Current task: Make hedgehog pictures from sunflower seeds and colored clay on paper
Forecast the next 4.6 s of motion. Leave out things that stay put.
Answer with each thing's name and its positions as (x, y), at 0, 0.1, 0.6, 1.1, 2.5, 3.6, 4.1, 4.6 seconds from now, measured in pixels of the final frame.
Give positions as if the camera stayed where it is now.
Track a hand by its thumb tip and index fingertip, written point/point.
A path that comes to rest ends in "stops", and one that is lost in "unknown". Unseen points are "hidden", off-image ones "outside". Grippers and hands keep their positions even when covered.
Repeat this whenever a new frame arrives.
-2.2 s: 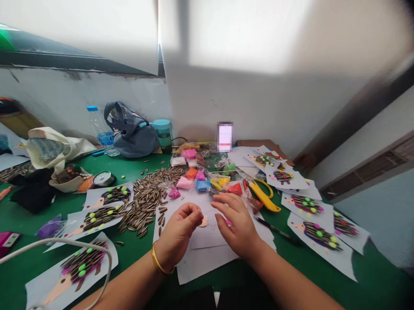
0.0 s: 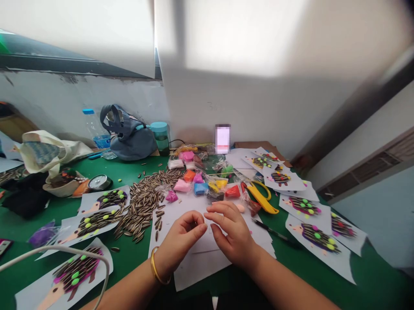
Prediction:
left hand: (207, 223)/(203, 229) (207, 223)/(206, 227) (207, 223)/(210, 228) (207, 223)/(209, 229) (198, 223)/(198, 213) (196, 235)/(200, 219) stops
right hand: (216, 225)/(205, 217) (216, 225)/(204, 217) (214, 226)/(203, 219) (212, 227)/(202, 222) (209, 219)/(207, 220) (208, 224)/(202, 223) (209, 226)/(203, 226) (230, 207)/(220, 197)

